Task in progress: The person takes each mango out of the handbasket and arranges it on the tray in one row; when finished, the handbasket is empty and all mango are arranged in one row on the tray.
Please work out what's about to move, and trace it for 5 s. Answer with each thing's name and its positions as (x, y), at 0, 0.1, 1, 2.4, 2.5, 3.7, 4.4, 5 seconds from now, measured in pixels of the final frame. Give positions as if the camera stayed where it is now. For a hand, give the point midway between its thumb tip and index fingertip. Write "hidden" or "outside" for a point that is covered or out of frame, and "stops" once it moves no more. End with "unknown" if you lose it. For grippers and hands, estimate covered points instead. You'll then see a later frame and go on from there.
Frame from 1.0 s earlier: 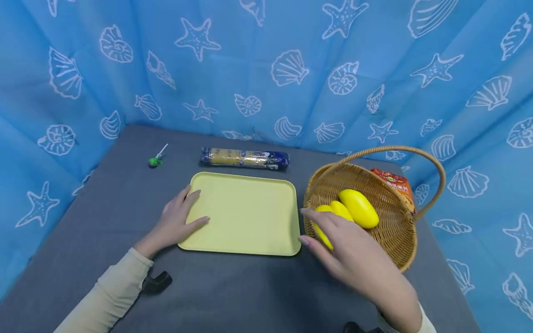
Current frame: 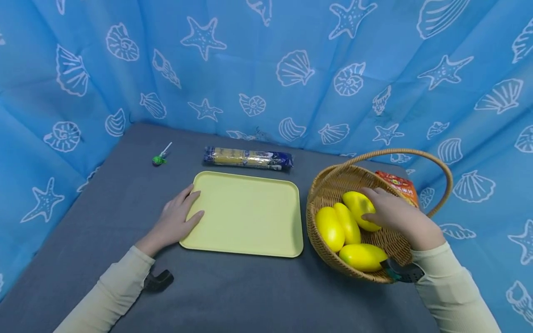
yellow mango: (361, 210) (360, 210) (360, 210) (361, 206) (362, 205) (352, 210) (277, 200) (234, 191)
right hand: (364, 204) (364, 205) (365, 208) (368, 205) (368, 205) (357, 213) (282, 203) (239, 191)

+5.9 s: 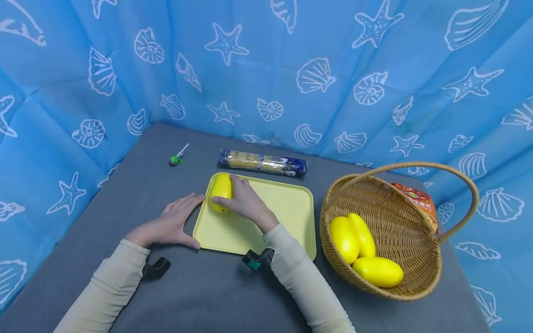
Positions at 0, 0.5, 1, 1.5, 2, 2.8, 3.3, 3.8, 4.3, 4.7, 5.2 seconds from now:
right hand: (227, 186) (226, 185) (225, 185) (227, 185) (227, 185) (256, 210) (321, 218) (363, 215) (365, 222) (363, 226) (362, 231)

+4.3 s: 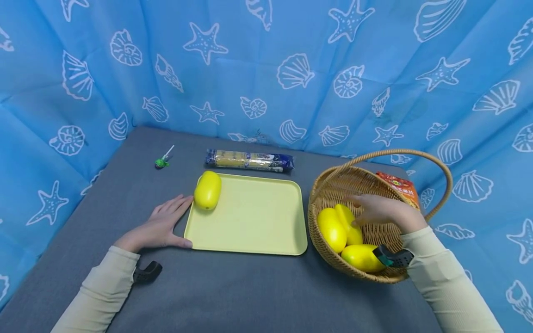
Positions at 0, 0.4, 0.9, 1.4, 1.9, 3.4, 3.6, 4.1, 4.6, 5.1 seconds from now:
yellow mango: (350, 224) (350, 224) (349, 223) (348, 223) (351, 221) (360, 211) (361, 210) (361, 213) (338, 215) (289, 209)
right hand: (350, 212) (348, 216) (348, 220) (349, 218) (352, 216) (363, 204) (365, 204) (366, 206) (346, 213) (299, 206)

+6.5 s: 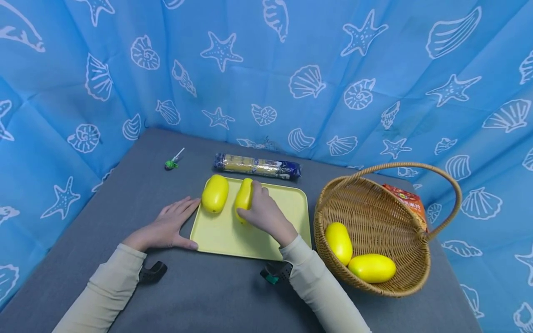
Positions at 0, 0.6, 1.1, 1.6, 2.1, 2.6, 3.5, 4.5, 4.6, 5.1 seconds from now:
right hand: (251, 195) (245, 195) (242, 196) (243, 196) (242, 196) (243, 197) (257, 196) (338, 219) (339, 220) (341, 234)

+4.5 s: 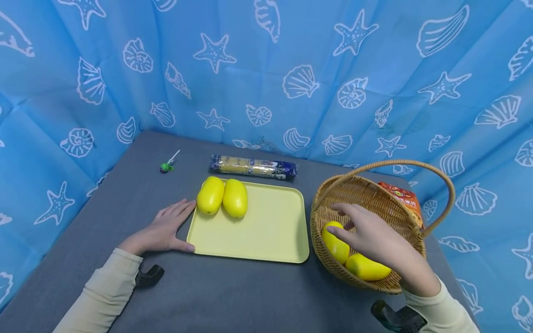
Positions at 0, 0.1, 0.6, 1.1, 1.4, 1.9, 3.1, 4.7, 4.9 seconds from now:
yellow mango: (336, 242) (336, 242) (336, 242) (335, 242) (335, 242) (335, 242) (335, 235) (339, 228) (329, 225)
right hand: (333, 218) (334, 219) (337, 233) (336, 236) (334, 236) (334, 236) (334, 231) (343, 228) (333, 225)

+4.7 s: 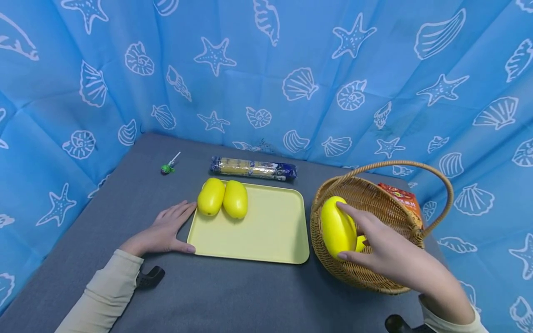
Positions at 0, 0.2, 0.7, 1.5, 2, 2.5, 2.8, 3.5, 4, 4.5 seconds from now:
yellow mango: (338, 228) (328, 225) (291, 215) (268, 208) (262, 208) (260, 203) stops
right hand: (342, 228) (332, 225) (294, 217) (269, 208) (264, 207) (265, 203) (264, 201) (264, 200) (263, 201) (266, 204)

